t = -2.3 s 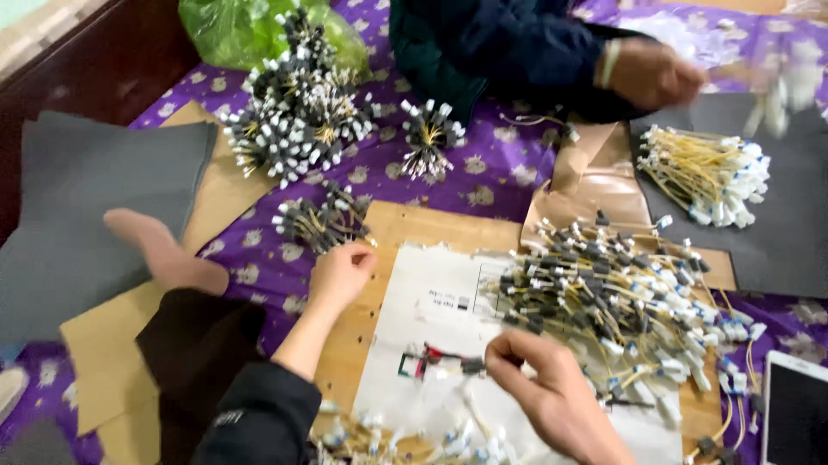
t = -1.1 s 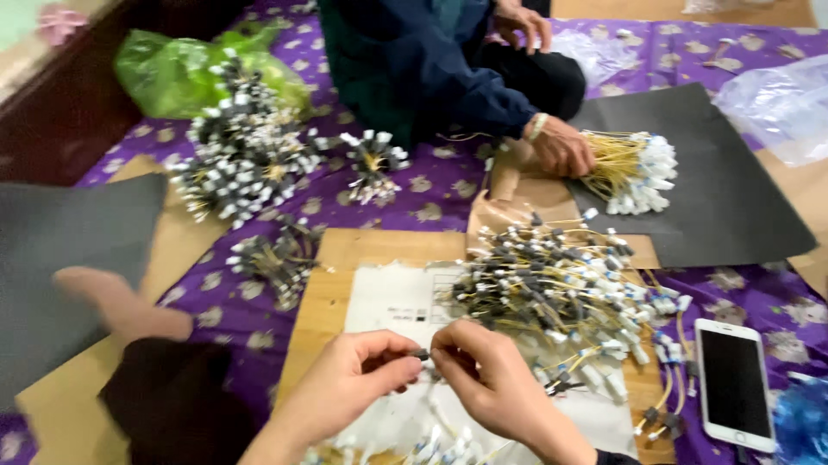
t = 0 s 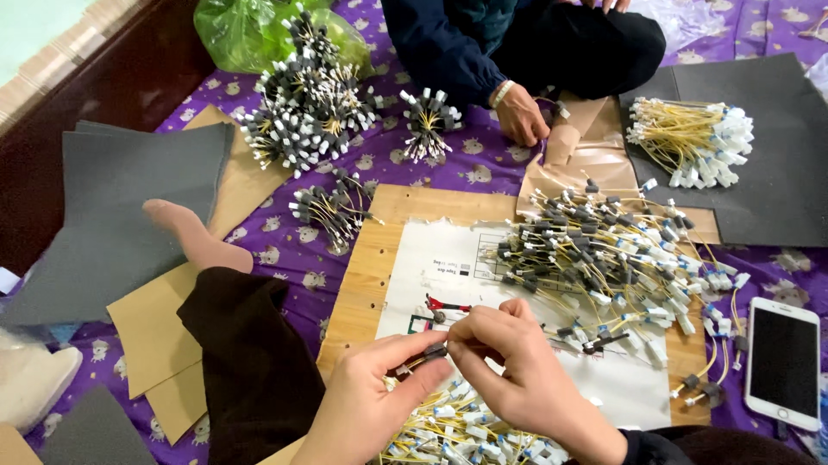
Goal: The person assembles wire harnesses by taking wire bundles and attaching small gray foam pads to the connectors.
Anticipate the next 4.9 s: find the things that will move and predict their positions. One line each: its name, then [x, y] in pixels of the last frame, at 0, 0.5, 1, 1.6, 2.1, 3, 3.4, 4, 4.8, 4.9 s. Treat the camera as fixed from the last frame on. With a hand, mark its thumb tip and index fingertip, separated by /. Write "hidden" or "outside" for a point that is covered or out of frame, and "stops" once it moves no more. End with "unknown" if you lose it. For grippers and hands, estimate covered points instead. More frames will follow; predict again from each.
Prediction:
yellow wire with gray foam pad: [430, 354] [446, 362] hidden hidden hidden hidden hidden hidden hidden hidden
yellow wire with white connectors: hidden hidden hidden hidden [457, 360] [433, 333] [431, 318] [452, 308] stops
scored gray foam sheet on tan backing: hidden hidden hidden [286, 461] [286, 461] [286, 461] [286, 461] outside outside outside
left hand: [443, 365]/[448, 339] [447, 369]/[444, 343] [432, 357]/[424, 344] [470, 398]/[457, 396] [464, 372]/[464, 362] [411, 345]/[414, 340] [403, 312]/[409, 315] outside outside outside
right hand: [453, 345]/[452, 359] [451, 353]/[458, 373] [513, 296]/[502, 300] [498, 349]/[483, 353] [455, 357]/[463, 380] [439, 342]/[434, 348] [445, 320]/[442, 315] [455, 321]/[452, 306] [464, 322]/[453, 304] [462, 323]/[452, 309]

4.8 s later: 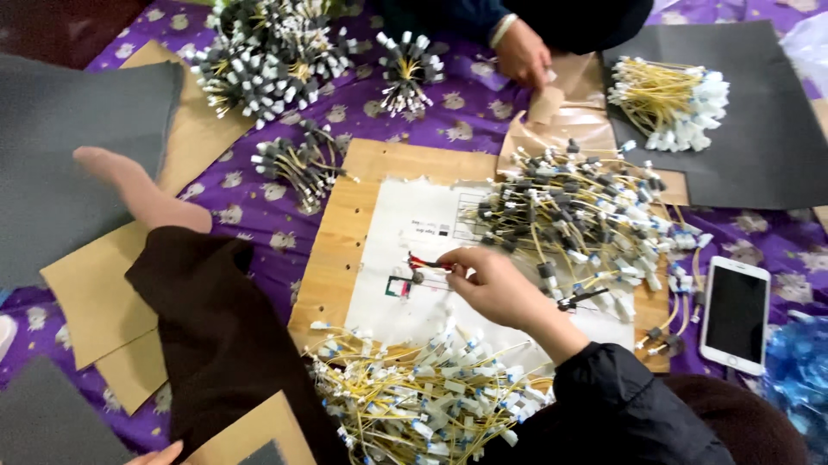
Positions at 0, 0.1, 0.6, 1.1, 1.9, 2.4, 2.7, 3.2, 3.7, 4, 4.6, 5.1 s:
yellow wire with white connectors: [437, 265] [436, 268] [436, 273] [434, 275] [433, 277] [434, 281] [431, 278] [428, 297] [413, 311] [425, 310] [445, 316] [559, 230]
small gray foam pad: hidden hidden [216, 388] [427, 293] [424, 295] [429, 293] [424, 275] [424, 300] [419, 306] [421, 310] [443, 318] hidden
left hand: outside/[208, 454] outside/[213, 438] [348, 359]/[340, 344] [429, 293]/[427, 301] [428, 282]/[420, 300] [438, 286]/[419, 313] [388, 271]/[436, 286] [432, 312]/[417, 282] [384, 282]/[401, 265] [413, 305]/[409, 271] [445, 322]/[446, 291] [440, 345]/[440, 344]
right hand: [449, 278]/[438, 261] [448, 280]/[437, 266] [451, 280]/[439, 269] [447, 285]/[435, 277] [448, 287]/[435, 277] [446, 290]/[443, 283] [446, 286]/[447, 294] [441, 299]/[443, 304] [446, 298]/[441, 307] [445, 303]/[438, 312] [444, 303]/[452, 326] [571, 226]/[563, 213]

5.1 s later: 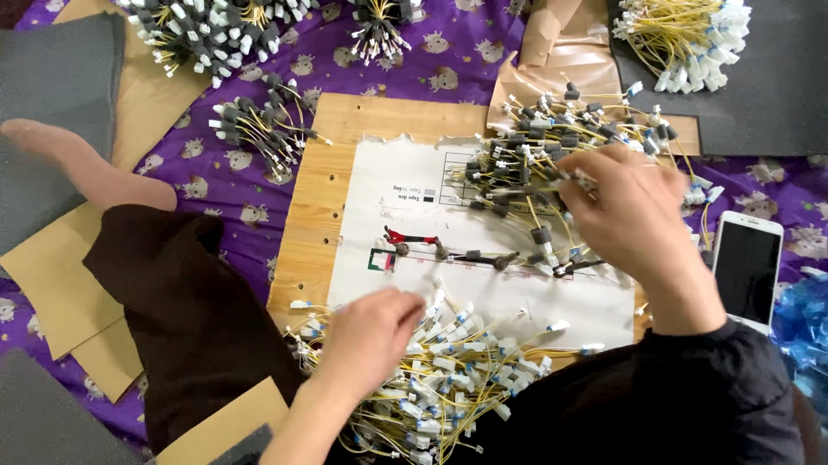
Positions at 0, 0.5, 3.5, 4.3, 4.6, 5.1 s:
yellow wire with white connectors: hidden [428, 319] [417, 240] [403, 242] stops
left hand: [423, 316]/[424, 314] [431, 330]/[432, 330] unknown
right hand: [563, 183]/[555, 169] [428, 318]/[479, 326] [423, 249]/[412, 237] [417, 253]/[407, 242] [415, 257]/[405, 246] [415, 246]/[418, 253]

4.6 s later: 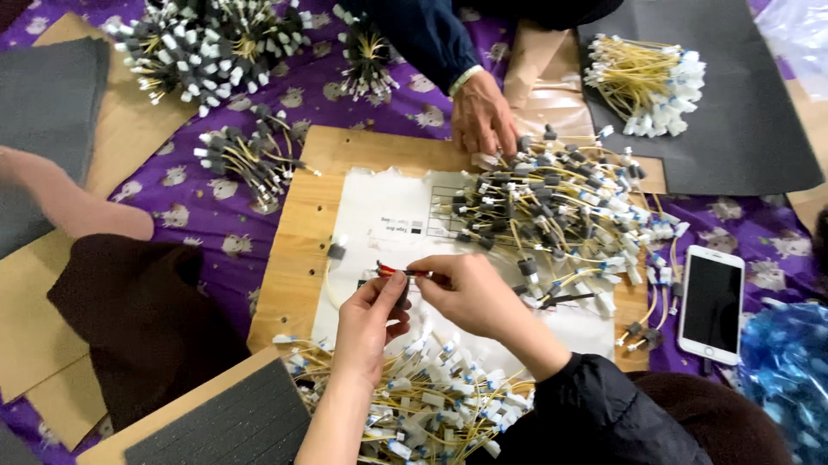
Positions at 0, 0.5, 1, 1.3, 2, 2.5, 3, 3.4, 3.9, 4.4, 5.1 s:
yellow wire with white connectors: [406, 273] [409, 277] [400, 290] [396, 293] [400, 308] [412, 301] hidden hidden hidden hidden hidden
small gray foam pad: [402, 292] [403, 278] [394, 294] [392, 295] [396, 312] hidden hidden hidden hidden hidden hidden
yellow wire with gray foam pad: [329, 276] [329, 276] [329, 276] [329, 276] [329, 276] [329, 276] [324, 284] [395, 279] [395, 277] [408, 277] [402, 273]
scored gray foam sheet on tan backing: [213, 424] [213, 424] [213, 424] [213, 424] [213, 424] [213, 424] [213, 424] [213, 424] [213, 424] [246, 464] [180, 452]
left hand: [405, 274]/[404, 291] [377, 296]/[419, 321] [398, 305]/[396, 279] [401, 306]/[370, 247] [394, 321]/[385, 251] [398, 314]/[402, 286] [346, 318]/[357, 313] [398, 287]/[397, 275] [367, 267]/[366, 261] [244, 413]/[255, 386] outside
right hand: [420, 286]/[409, 274] [424, 275]/[427, 282] [418, 296]/[417, 299] [416, 297]/[418, 304] [412, 305]/[407, 306] [416, 302]/[430, 320] [565, 198]/[565, 164] [396, 285]/[377, 256] [411, 282]/[403, 279] [426, 287]/[413, 265] [409, 281]/[412, 278]

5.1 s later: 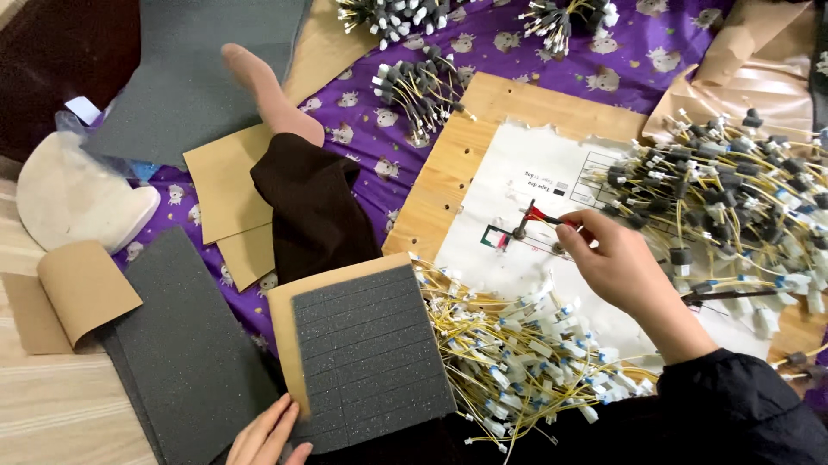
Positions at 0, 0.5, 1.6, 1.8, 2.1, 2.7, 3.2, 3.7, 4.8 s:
yellow wire with gray foam pad: [554, 221] [554, 223] [555, 216] [549, 219] [549, 219] [545, 222] [559, 215] [559, 235] [566, 236]
small gray foam pad: hidden hidden [536, 233] [531, 234] [533, 237] [529, 238] [548, 213] [546, 242] [549, 234]
left hand: [306, 441]/[296, 404] [312, 444]/[285, 452] [537, 229]/[536, 236] [533, 226]/[532, 234] [533, 229]/[532, 238] [533, 219]/[530, 233] [521, 221]/[555, 256] [543, 242]/[545, 226] [540, 243]/[542, 210]
right hand: [562, 229]/[560, 230] [560, 231]/[556, 231] [561, 229]/[548, 216] [559, 232]/[546, 218] [559, 232]/[544, 219] [557, 235]/[543, 221] [565, 220]/[568, 227] [566, 233]/[566, 238] [571, 238]/[573, 248]

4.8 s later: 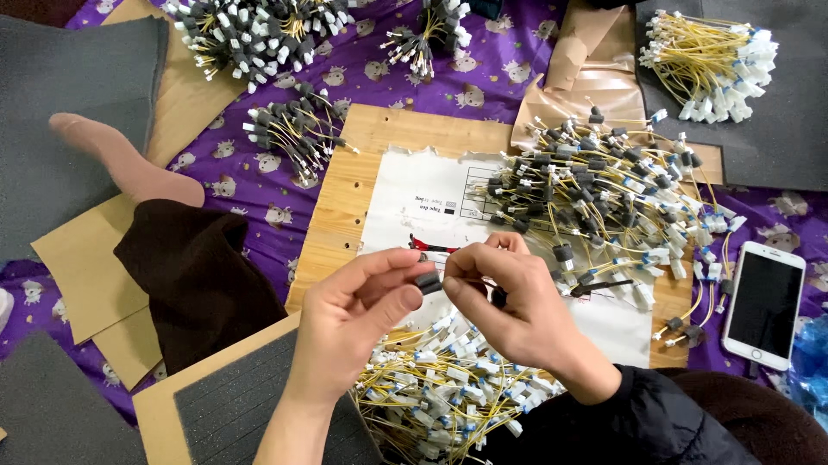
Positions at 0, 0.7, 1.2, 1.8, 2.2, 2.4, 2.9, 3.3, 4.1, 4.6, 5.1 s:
yellow wire with gray foam pad: [442, 283] [443, 290] [447, 300] [349, 237] [277, 156] hidden hidden hidden hidden hidden hidden
small gray foam pad: [428, 283] [438, 292] [443, 303] [310, 229] hidden hidden hidden hidden hidden hidden hidden
pile of unpadded yellow wires: [446, 385] [446, 385] [446, 385] [446, 385] [446, 385] [446, 385] [446, 385] [443, 374] [442, 438] stops
yellow wire with white connectors: hidden hidden hidden hidden hidden hidden hidden hidden [400, 304] [429, 291] [446, 264]
left hand: [418, 296]/[418, 258] [447, 306]/[439, 266] [438, 300]/[447, 282] [293, 237]/[302, 234] [307, 174]/[295, 173] [398, 272]/[402, 279] [448, 370]/[461, 317] [413, 370]/[431, 330] [351, 283]/[355, 279] [425, 303]/[425, 301] [378, 292]/[382, 278]
right hand: [450, 282]/[455, 291] [452, 284]/[458, 299] [450, 293]/[453, 308] [468, 265]/[459, 237] [508, 239]/[493, 232] [494, 243]/[487, 247] [476, 306]/[454, 297] [463, 358]/[446, 332] [480, 354]/[462, 345] [424, 320]/[408, 299] [457, 275]/[450, 248]

